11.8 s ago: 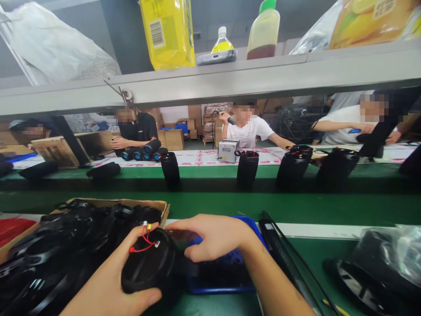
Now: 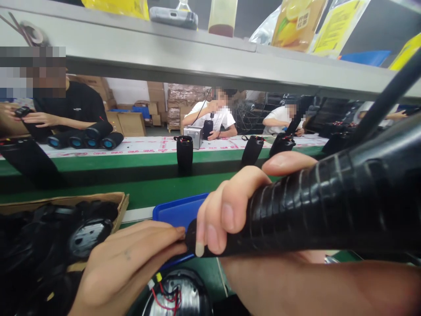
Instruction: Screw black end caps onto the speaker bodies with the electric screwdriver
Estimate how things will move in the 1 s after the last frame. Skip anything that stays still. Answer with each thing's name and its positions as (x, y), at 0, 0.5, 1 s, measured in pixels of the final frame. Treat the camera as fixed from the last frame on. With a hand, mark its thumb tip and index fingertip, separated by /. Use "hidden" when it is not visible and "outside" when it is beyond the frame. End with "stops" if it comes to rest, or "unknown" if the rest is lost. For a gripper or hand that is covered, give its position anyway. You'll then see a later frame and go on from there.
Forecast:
round black end cap: (178, 297) (178, 297) outside
black speaker body with red wires: (181, 307) (181, 307) outside
left hand: (175, 252)/(188, 236) (185, 237)/(199, 221) outside/(152, 268)

